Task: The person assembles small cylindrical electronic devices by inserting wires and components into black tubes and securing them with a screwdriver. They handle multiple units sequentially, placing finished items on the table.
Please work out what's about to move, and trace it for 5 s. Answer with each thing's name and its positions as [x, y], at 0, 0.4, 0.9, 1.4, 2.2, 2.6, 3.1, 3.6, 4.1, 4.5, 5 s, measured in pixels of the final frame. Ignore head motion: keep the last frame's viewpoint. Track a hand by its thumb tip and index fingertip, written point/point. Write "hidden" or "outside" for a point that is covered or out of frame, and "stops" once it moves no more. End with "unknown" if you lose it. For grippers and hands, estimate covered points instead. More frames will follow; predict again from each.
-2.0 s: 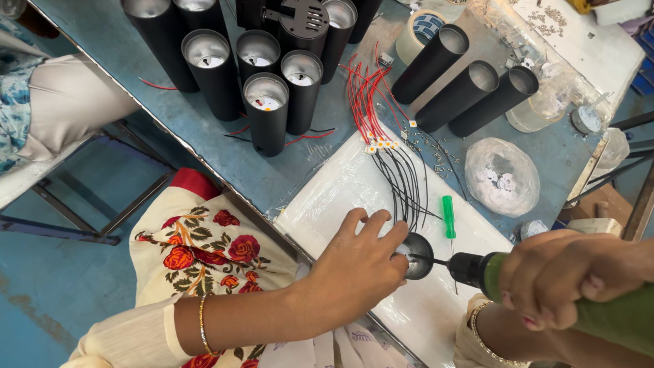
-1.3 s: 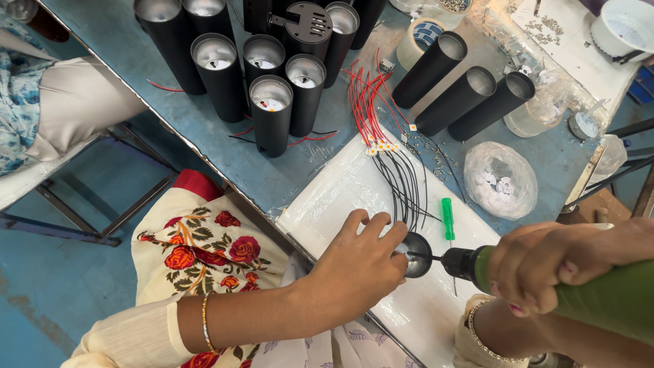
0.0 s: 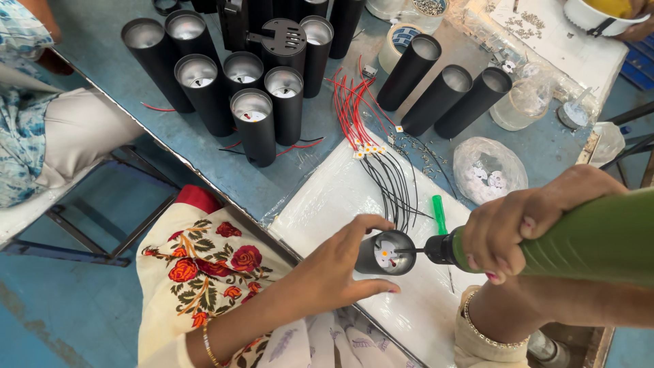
black cylindrical tube housing: [386, 254] [392, 258] [393, 257] [395, 257] [397, 256] [391, 254] [392, 260] stops
green electric screwdriver: [557, 241] [553, 257] [550, 268] [553, 270] [554, 268] [555, 264] [550, 264] [547, 266] [539, 270] [540, 270] [556, 252]
left hand: [395, 293]/[385, 226] [405, 288]/[407, 241] [372, 287]/[385, 261] [370, 270]/[358, 263] [374, 282]/[386, 258] [385, 288]/[396, 231] [392, 288]/[405, 241] stops
right hand: [649, 300]/[538, 230] [621, 292]/[548, 246] [569, 247]/[556, 292] [561, 248]/[560, 291] [559, 255]/[559, 297] [562, 250]/[563, 295] [643, 288]/[552, 262] [637, 281]/[542, 274] [618, 315]/[514, 275] [612, 272]/[531, 280] [626, 261]/[565, 261]

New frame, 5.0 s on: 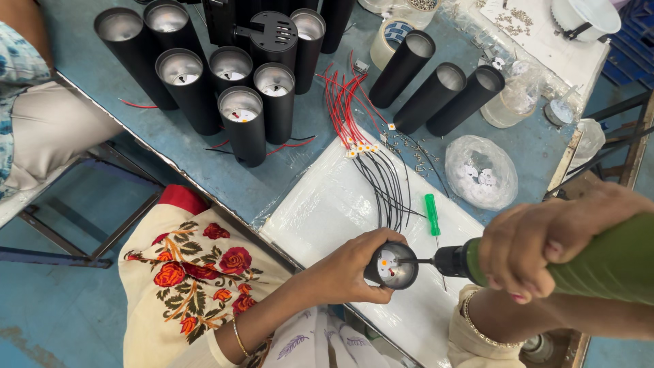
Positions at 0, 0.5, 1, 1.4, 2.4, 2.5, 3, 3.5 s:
black cylindrical tube housing: [389, 265] [389, 265] [389, 268] [389, 268] [14, 145] outside [56, 43] [103, 29]
green electric screwdriver: [557, 261] [547, 258] [537, 262] [546, 272] [560, 253] [563, 253] hidden hidden
left hand: [389, 297]/[401, 246] [389, 296]/[400, 246] [387, 300]/[401, 247] [388, 300]/[400, 249] [66, 145]/outside outside [73, 13]/outside [127, 51]/[100, 11]
right hand: [630, 273]/[565, 269] [628, 281]/[557, 254] [633, 309]/[533, 253] [635, 299]/[558, 276] [627, 252]/[593, 241] [592, 230]/[567, 221] [467, 184]/[468, 184] unknown

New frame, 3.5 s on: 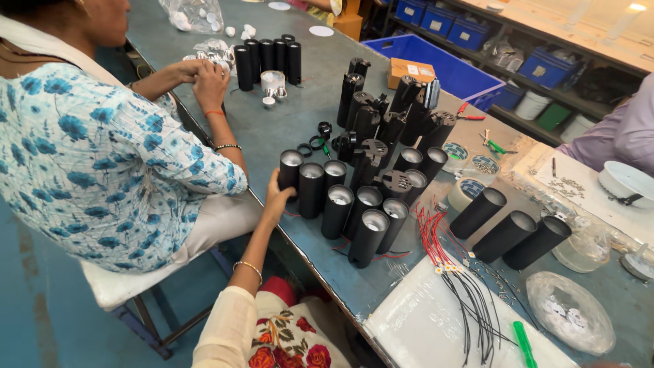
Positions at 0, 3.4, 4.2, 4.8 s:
black cylindrical tube housing: [289, 175] hidden [321, 153] [321, 153]
black cylindrical tube housing: hidden outside [463, 340] [450, 332]
left hand: [297, 187]/[291, 166] [323, 294]/[310, 274] [299, 287]/[300, 274] [297, 288]/[295, 279]

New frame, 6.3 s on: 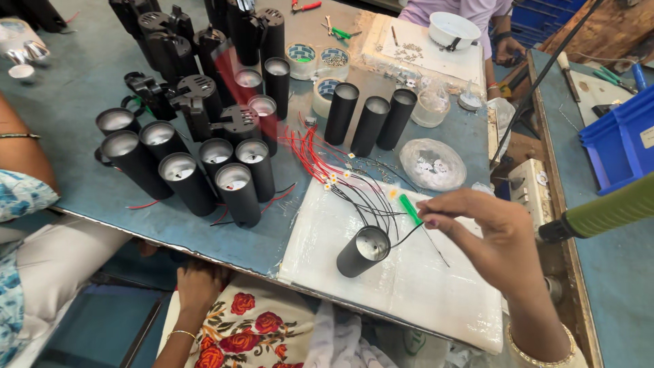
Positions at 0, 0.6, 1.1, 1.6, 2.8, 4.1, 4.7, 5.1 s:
LED chip with red and black wires: [393, 192] [358, 268] [340, 262] [341, 263] [351, 238] [422, 248] [426, 248] [430, 247]
left hand: [220, 267]/[213, 264] [213, 273]/[204, 265] [210, 273]/[199, 269] [176, 270]/[175, 267] [274, 273]/[274, 259] [389, 235]/[389, 224] [393, 240]/[396, 225] [395, 248]/[402, 226]
right hand: [431, 223]/[427, 207] [403, 234]/[395, 220] [382, 236]/[372, 221] [382, 243]/[372, 229] [391, 235]/[391, 225] [393, 236]/[392, 220] stops

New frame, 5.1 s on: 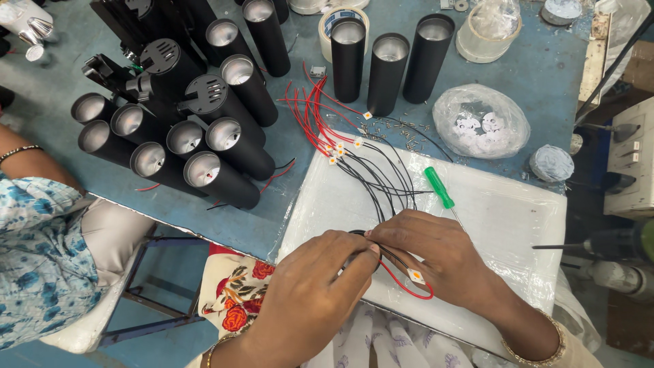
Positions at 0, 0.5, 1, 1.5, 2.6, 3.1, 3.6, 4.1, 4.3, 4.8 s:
LED chip with red and black wires: [416, 276] [417, 276] [416, 277] [413, 277] [413, 277] [352, 281] [356, 272] [363, 255] stops
left hand: [365, 276]/[372, 252] [367, 277]/[373, 255] [366, 270]/[370, 251] [368, 262]/[362, 252] [364, 259]/[361, 248] [340, 259]/[337, 248] [325, 266]/[332, 251] [342, 259]/[335, 250] [336, 272]/[336, 245] [341, 264]/[342, 248]
right hand: [378, 254]/[372, 234] [380, 255]/[375, 233] [380, 253]/[374, 234] [378, 251]/[374, 234] [380, 250]/[374, 232] [383, 255]/[378, 242] [383, 261]/[375, 247] [384, 262]/[377, 246] [384, 260]/[378, 243] [384, 255]/[381, 241]

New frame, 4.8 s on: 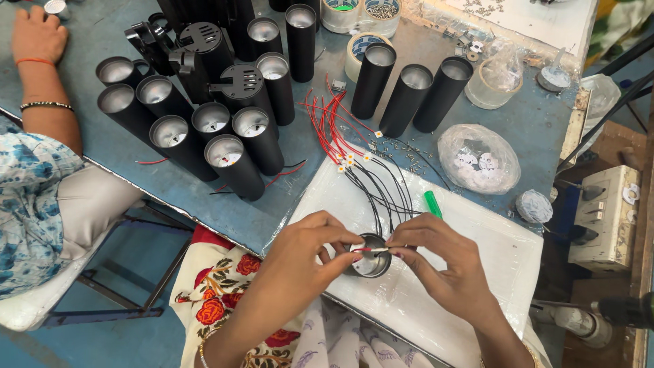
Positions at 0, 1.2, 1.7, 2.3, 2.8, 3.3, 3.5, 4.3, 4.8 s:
thin paste applicator stick: hidden hidden hidden [546, 222] [561, 209] [555, 215] stops
right hand: [396, 255]/[395, 241] [391, 250]/[392, 228] [591, 217]/[625, 196] [548, 224]/[554, 216] [567, 211]/[569, 208] [560, 217]/[558, 217] [561, 218]/[556, 216] [566, 212]/[567, 215] [562, 212]/[563, 215]

